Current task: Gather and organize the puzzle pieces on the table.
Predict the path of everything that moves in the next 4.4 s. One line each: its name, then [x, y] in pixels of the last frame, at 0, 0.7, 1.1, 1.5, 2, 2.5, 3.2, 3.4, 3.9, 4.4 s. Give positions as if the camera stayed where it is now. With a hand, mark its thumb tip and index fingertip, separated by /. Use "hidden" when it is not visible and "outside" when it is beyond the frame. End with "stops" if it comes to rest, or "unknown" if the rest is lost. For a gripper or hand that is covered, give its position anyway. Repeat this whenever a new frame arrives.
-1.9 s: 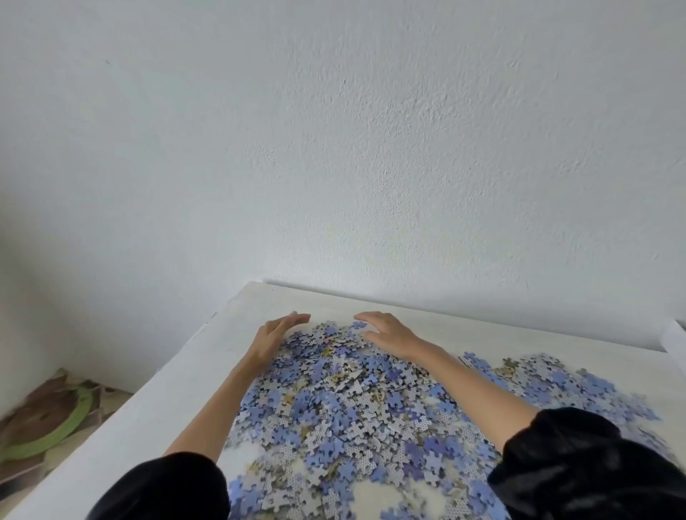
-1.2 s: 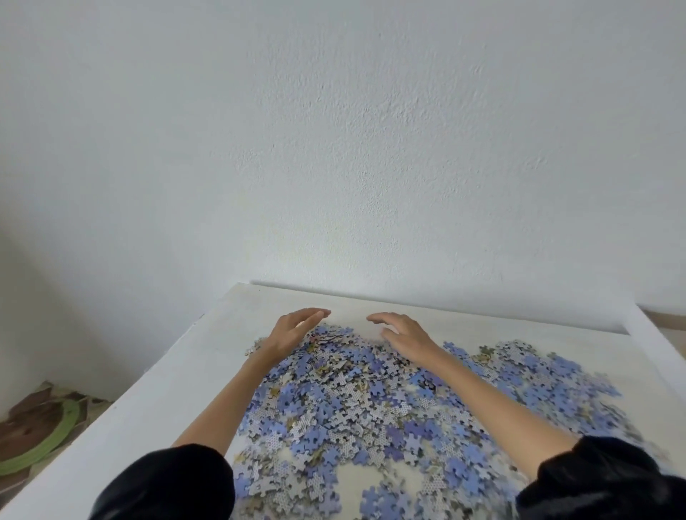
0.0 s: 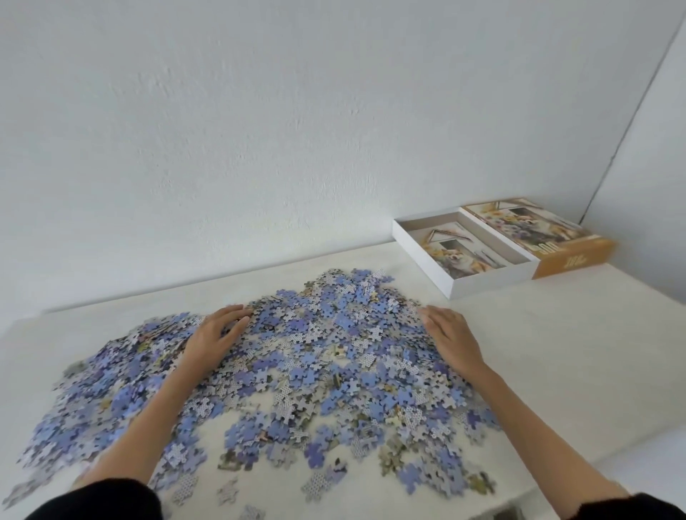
pile of puzzle pieces: [279, 375] [279, 380] [279, 378] [272, 375] [272, 376] [269, 379] [267, 375] [270, 374] [268, 379] [263, 365]
left hand: [248, 320]/[252, 312] [248, 321]/[251, 313] [248, 323]/[253, 314] [249, 323]/[253, 314] [247, 322]/[251, 315] [249, 322]/[252, 314] [250, 326]/[251, 315] [249, 326]/[251, 314] [213, 319]/[219, 310] outside
right hand: [423, 319]/[417, 306] [430, 328]/[431, 310] [463, 354]/[457, 328] [435, 406]/[459, 364] [420, 368]/[441, 340] [373, 468]/[410, 381] [361, 399]/[373, 346] [343, 438]/[352, 370] [334, 390]/[332, 340] [270, 352]/[269, 322]

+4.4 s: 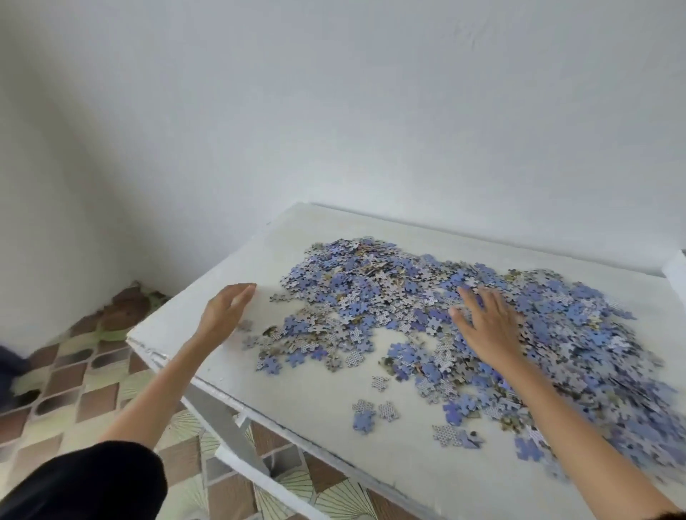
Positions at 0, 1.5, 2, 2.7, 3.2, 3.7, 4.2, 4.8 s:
pile of puzzle pieces: [439, 316] [447, 328] [447, 323] [445, 325] [440, 323] stops
left hand: [252, 287]/[255, 287] [400, 375]/[419, 326] [414, 420]/[440, 348] [342, 262]/[338, 256] [339, 264]/[324, 253] [358, 345]/[356, 299] [361, 291]/[357, 264] [405, 284]/[401, 261]
right hand: [452, 308]/[462, 285] [459, 322]/[457, 292] [428, 419]/[438, 350] [595, 364]/[608, 342] [601, 368]/[620, 358] [494, 403]/[556, 361] [582, 383]/[640, 361] [512, 366]/[562, 333]

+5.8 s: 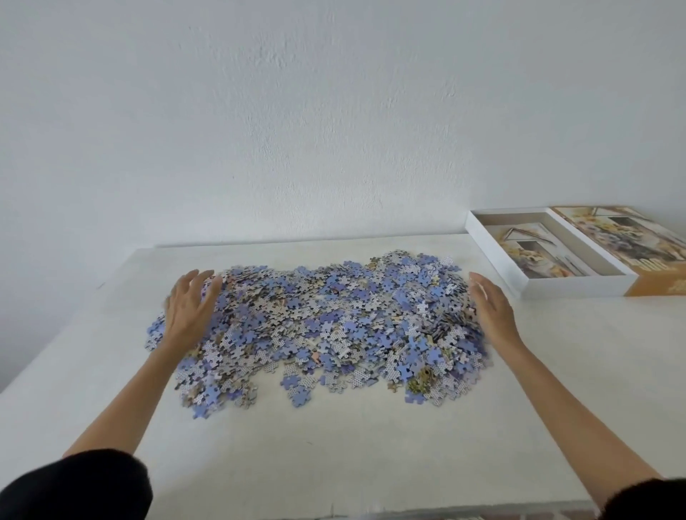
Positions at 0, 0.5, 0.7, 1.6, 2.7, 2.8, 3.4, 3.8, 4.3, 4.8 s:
left hand: [219, 276]/[209, 270] [210, 287]/[203, 284] [174, 281]/[168, 285] [257, 275]/[251, 266] [228, 257]/[233, 265] [229, 258]/[238, 263] [262, 244]/[263, 248] [262, 237]/[269, 242] [295, 250]/[295, 252] [313, 304]/[312, 274]
right hand: [468, 279]/[466, 275] [447, 277]/[448, 273] [452, 256]/[451, 253] [406, 252]/[410, 250] [396, 249]/[385, 250] [392, 251]/[380, 254] [357, 258]/[352, 250] [348, 254]/[343, 251] [330, 270]/[326, 264] [349, 301]/[339, 270]

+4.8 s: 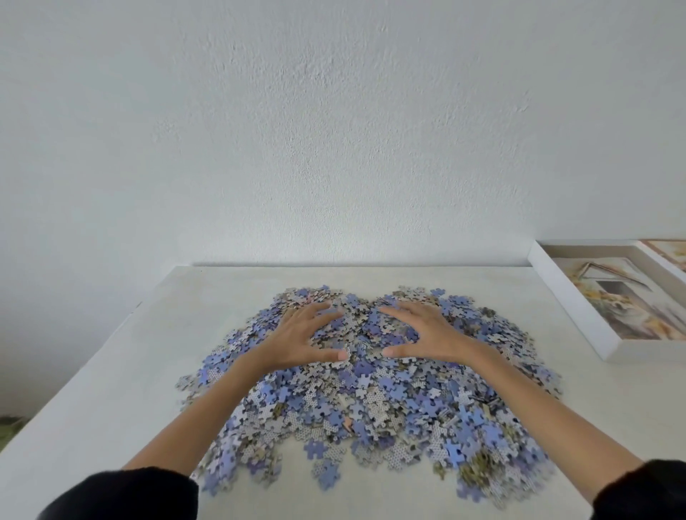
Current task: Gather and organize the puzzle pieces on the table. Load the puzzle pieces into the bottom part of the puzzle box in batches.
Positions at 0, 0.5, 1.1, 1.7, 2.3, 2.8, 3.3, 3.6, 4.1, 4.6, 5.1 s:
pile of puzzle pieces: [370, 386] [368, 387] [368, 370] stops
handful of puzzle pieces: hidden [344, 360] [340, 357] [333, 338] [446, 340] [612, 293] [639, 298] [631, 302] [629, 313] stops
handful of puzzle pieces: hidden [385, 352] [391, 344] [399, 317] [475, 277] [619, 242] [609, 259] [606, 265] [607, 271] [609, 276] [609, 276]
left hand: [346, 353]/[346, 310] [361, 390]/[359, 336] [356, 370]/[353, 352] [352, 343]/[355, 328] [467, 345]/[472, 330] [626, 301]/[625, 284] [645, 309]/[651, 293] [652, 315]/[643, 301] outside/[654, 295] [532, 286]/[520, 292] [347, 347]/[338, 313]
right hand: [387, 353]/[376, 307] [375, 383]/[363, 328] [377, 362]/[372, 336] [378, 328]/[376, 313] [453, 289]/[454, 272] [599, 252]/[602, 239] [595, 267]/[594, 259] [596, 268]/[595, 265] [613, 251]/[607, 257] [534, 266]/[523, 260] [381, 335]/[375, 298]

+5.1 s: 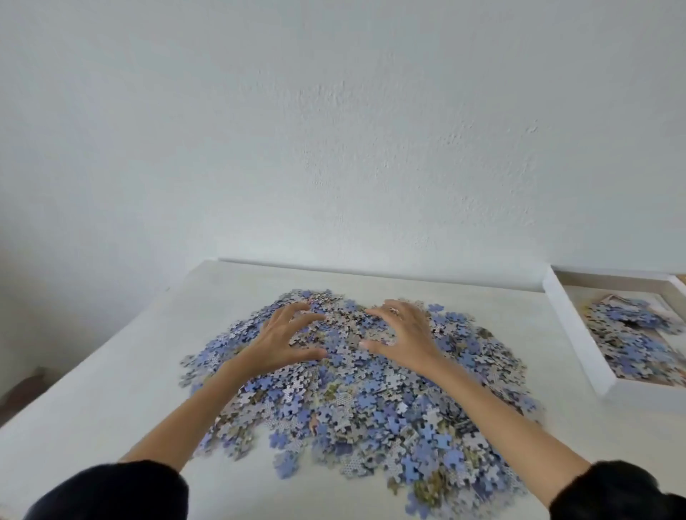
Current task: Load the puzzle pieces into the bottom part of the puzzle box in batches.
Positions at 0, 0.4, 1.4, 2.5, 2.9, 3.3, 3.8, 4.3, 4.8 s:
handful of puzzle pieces: hidden hidden [307, 346] [338, 335] [374, 335] [487, 319] [668, 325] [667, 346] hidden
handful of puzzle pieces: hidden hidden [368, 352] [399, 312] [439, 313] [557, 299] [681, 298] [648, 300] hidden
left hand: [327, 350]/[329, 318] [315, 344]/[322, 298] [317, 365]/[318, 338] [360, 340]/[365, 341] [404, 347]/[396, 344] [526, 338]/[519, 333] outside outside [570, 303]/[556, 309]
right hand: [360, 343]/[366, 308] [345, 324]/[351, 303] [350, 365]/[350, 340] [381, 317]/[375, 305] [419, 318]/[414, 306] [529, 308]/[526, 295] [649, 305]/[650, 295] [627, 302]/[619, 293] [565, 282]/[554, 275]

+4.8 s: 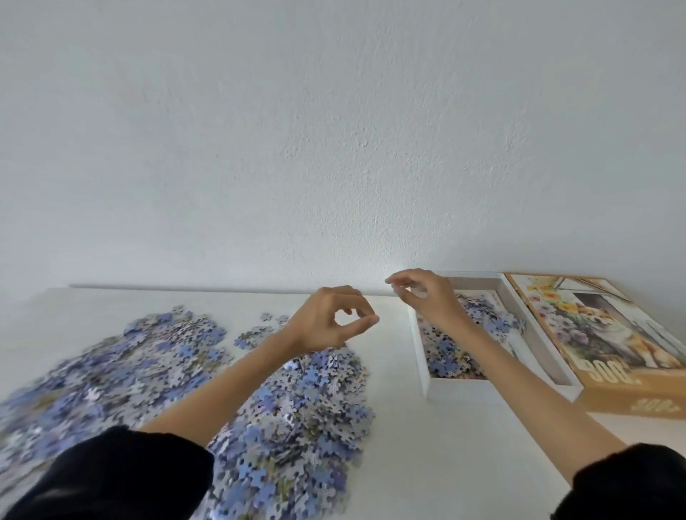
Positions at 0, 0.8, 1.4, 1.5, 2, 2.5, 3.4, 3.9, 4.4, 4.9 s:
pile of puzzle pieces: [193, 413] [193, 413] [187, 439] [187, 427] stops
handful of puzzle pieces: hidden hidden [148, 406] [145, 407] [143, 366] [160, 367] [266, 342] [453, 322] [484, 345] [465, 360]
handful of puzzle pieces: hidden hidden [208, 393] [206, 390] [198, 362] [199, 350] [304, 310] [484, 283] [485, 295] [475, 311]
left hand: [379, 313]/[374, 319] [83, 436]/[130, 352] [144, 435]/[180, 381] [149, 432]/[173, 388] [160, 377]/[167, 364] [179, 379]/[188, 365] [282, 356]/[290, 340] [464, 336]/[476, 324] [498, 360]/[502, 348] [471, 345]/[474, 338]
right hand: [394, 289]/[385, 284] [239, 397]/[273, 339] [218, 409]/[226, 369] [222, 405]/[223, 372] [214, 369]/[210, 353] [215, 356]/[212, 341] [301, 315]/[300, 300] [457, 293]/[460, 280] [462, 305]/[461, 295] [456, 289]/[451, 286]

